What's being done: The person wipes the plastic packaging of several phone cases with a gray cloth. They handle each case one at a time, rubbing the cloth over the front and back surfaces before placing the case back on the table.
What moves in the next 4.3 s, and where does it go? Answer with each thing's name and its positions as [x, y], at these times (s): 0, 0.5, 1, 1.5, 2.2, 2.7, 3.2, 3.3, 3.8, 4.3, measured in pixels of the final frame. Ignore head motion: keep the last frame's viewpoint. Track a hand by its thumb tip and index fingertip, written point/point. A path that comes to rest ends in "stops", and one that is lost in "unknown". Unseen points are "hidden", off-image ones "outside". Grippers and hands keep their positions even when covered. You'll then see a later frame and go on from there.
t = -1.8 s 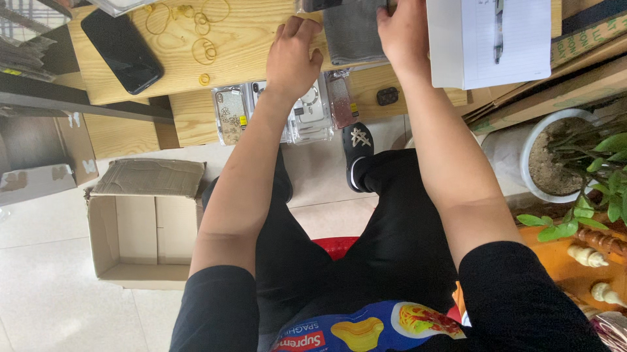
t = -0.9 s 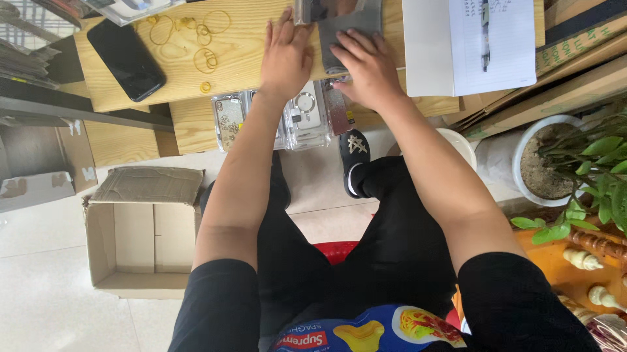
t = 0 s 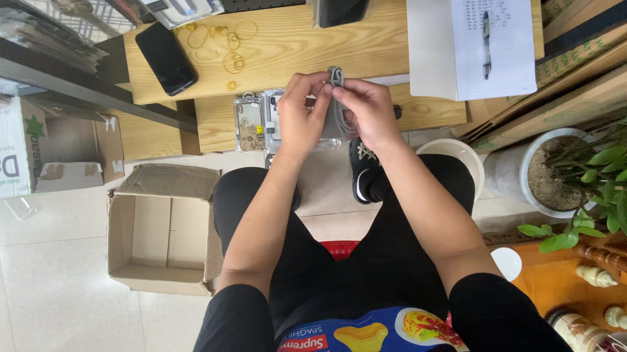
gray cleaning cloth: [336, 103] [331, 94] [338, 96] [337, 89] [338, 91] [335, 88] [325, 54] [322, 56] [328, 56] [323, 53]
left hand: [328, 90]/[330, 80] [320, 94]/[318, 89] [287, 73]/[291, 71] [319, 84]/[311, 51] [317, 95]/[313, 93] [306, 70]/[289, 93] [302, 27]/[292, 19] [305, 34]/[294, 8] [315, 54]/[296, 21] [323, 89]/[309, 62]
right hand: [330, 92]/[329, 87] [332, 111]/[326, 92] [348, 99]/[347, 87] [364, 95]/[374, 85] [373, 80]/[369, 75] [361, 68]/[371, 68] [348, 28]/[354, 19] [338, 32]/[339, 33] [333, 46]/[350, 37] [339, 124]/[331, 99]

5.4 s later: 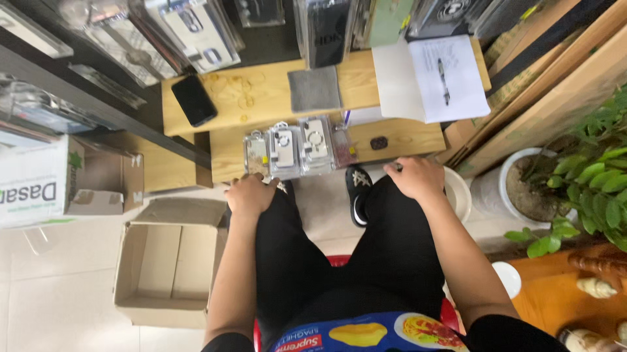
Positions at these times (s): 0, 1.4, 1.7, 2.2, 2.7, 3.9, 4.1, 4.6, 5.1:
gray cleaning cloth: [315, 89] [315, 89] [315, 89] [315, 89] [315, 89] [315, 89] [315, 89] [347, 124] [344, 126]
pink glitter phone case in plastic packaging: [344, 147] [344, 147] [342, 143] [349, 138] [327, 132] [281, 118] [286, 119] [294, 123] [307, 127]
left hand: [278, 185]/[263, 186] [360, 204]/[350, 203] [374, 210]/[366, 209] [370, 210]/[370, 217] [278, 140]/[279, 147] [280, 128]/[283, 130] [282, 125]/[287, 124] [290, 128]/[295, 122] [300, 134]/[304, 133]
right hand: [388, 169]/[397, 169] [343, 155]/[358, 147] [344, 162]/[352, 155] [356, 149]/[356, 153] [345, 146]/[347, 151] [323, 100]/[323, 112] [338, 112]/[340, 119] [366, 114]/[370, 119] [353, 113]/[358, 117]

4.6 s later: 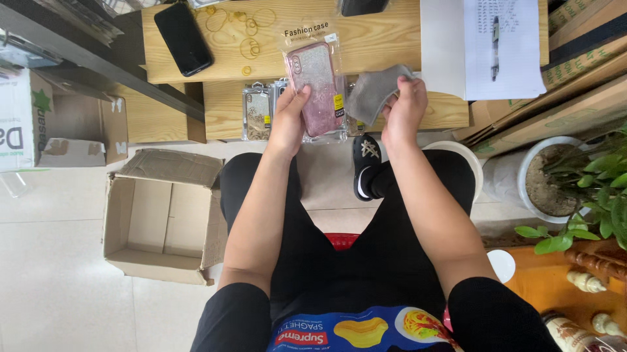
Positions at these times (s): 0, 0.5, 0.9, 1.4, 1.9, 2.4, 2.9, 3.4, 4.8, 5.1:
gray cleaning cloth: [377, 92] [378, 96] [372, 100] [379, 60] [333, 97] [337, 123] [376, 70] [336, 117] [381, 86] [405, 74]
pink glitter phone case in plastic packaging: [315, 86] [330, 93] [318, 85] [337, 100] [335, 88] [285, 67] [302, 72] [320, 76] [348, 110] [349, 105]
left hand: [308, 90]/[313, 81] [320, 99]/[323, 97] [311, 92]/[302, 103] [337, 107]/[344, 100] [301, 96]/[338, 82] [280, 72]/[272, 40] [346, 101]/[354, 78] [301, 82]/[301, 47] [354, 125]/[369, 105] [343, 127]/[361, 91]
right hand: [401, 81]/[404, 87] [389, 80]/[394, 86] [376, 92]/[371, 87] [355, 98]/[366, 100] [314, 141]/[308, 101] [343, 132]/[307, 117] [351, 109]/[347, 66] [318, 158]/[304, 128] [388, 93]/[368, 80] [400, 103]/[404, 73]

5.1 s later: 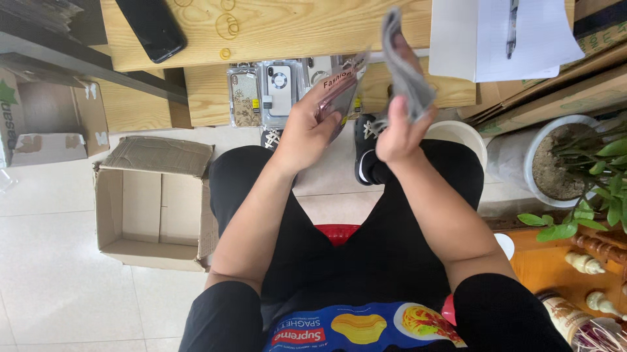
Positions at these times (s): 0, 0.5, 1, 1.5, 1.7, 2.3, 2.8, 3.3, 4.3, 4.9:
gray cleaning cloth: [404, 70] [356, 94] [397, 74] [341, 98] [340, 99] [380, 81] [342, 87] [386, 76] [352, 106] [329, 94]
pink glitter phone case in plastic packaging: [339, 96] [330, 112] [335, 126] [325, 157] [330, 161] [327, 130] [328, 144] [319, 110] [268, 70] [263, 67]
left hand: [333, 121]/[353, 81] [337, 125]/[344, 135] [338, 123]/[334, 61] [337, 141]/[335, 129] [343, 139]/[345, 131] [329, 132]/[330, 65] [333, 136]/[341, 79] [311, 85]/[310, 65] [233, 57]/[223, 26] [216, 57]/[231, 28]
right hand: [398, 97]/[404, 61] [359, 105]/[338, 78] [393, 92]/[390, 59] [336, 146]/[312, 105] [332, 142]/[307, 110] [407, 70]/[402, 63] [346, 117]/[332, 84] [398, 89]/[388, 66] [373, 96]/[369, 105] [329, 116]/[321, 85]

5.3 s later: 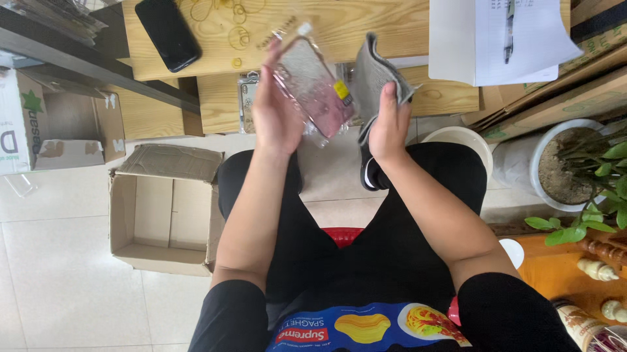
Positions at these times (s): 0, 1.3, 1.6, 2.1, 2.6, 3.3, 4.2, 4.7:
gray cleaning cloth: [376, 83] [359, 105] [346, 90] [344, 91] [337, 118] [360, 105] [380, 82] [370, 83]
pink glitter phone case in plastic packaging: [311, 84] [302, 74] [341, 73] [341, 75] [259, 58] [296, 64] [313, 73] [332, 78]
left hand: [266, 71]/[283, 53] [278, 68]/[293, 56] [325, 88]/[346, 77] [303, 91]/[339, 72] [248, 72]/[253, 54] [315, 80]/[321, 89] [328, 97]/[329, 83] [343, 112]/[342, 126]
right hand: [392, 91]/[376, 102] [383, 99]/[366, 89] [344, 131]/[336, 85] [322, 123]/[311, 92] [350, 113]/[329, 116] [364, 98]/[355, 82] [386, 81]/[372, 70] [378, 75]/[353, 95]

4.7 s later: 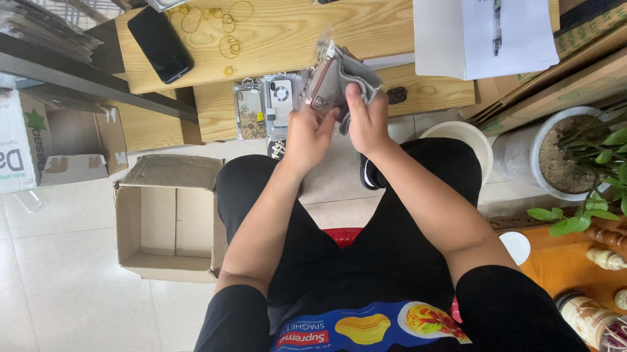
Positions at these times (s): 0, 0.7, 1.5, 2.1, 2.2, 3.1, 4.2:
gray cleaning cloth: [353, 83] [352, 89] [331, 115] [326, 105] [308, 126] [338, 99] [359, 92]
pink glitter phone case in plastic packaging: [319, 80] [290, 71] [270, 67] [279, 72] [288, 69] [313, 109] [325, 106]
left hand: [332, 114]/[332, 127] [308, 91]/[305, 83] [291, 88]/[291, 82] [268, 81]/[279, 73] [267, 81]/[287, 73] [313, 95]/[328, 70] [314, 90]/[312, 60]
right hand: [359, 75]/[338, 96] [355, 77]/[344, 68] [333, 109]/[322, 120] [318, 142]/[305, 114] [299, 164]/[285, 137] [339, 129]/[331, 93] [378, 104]/[363, 82]

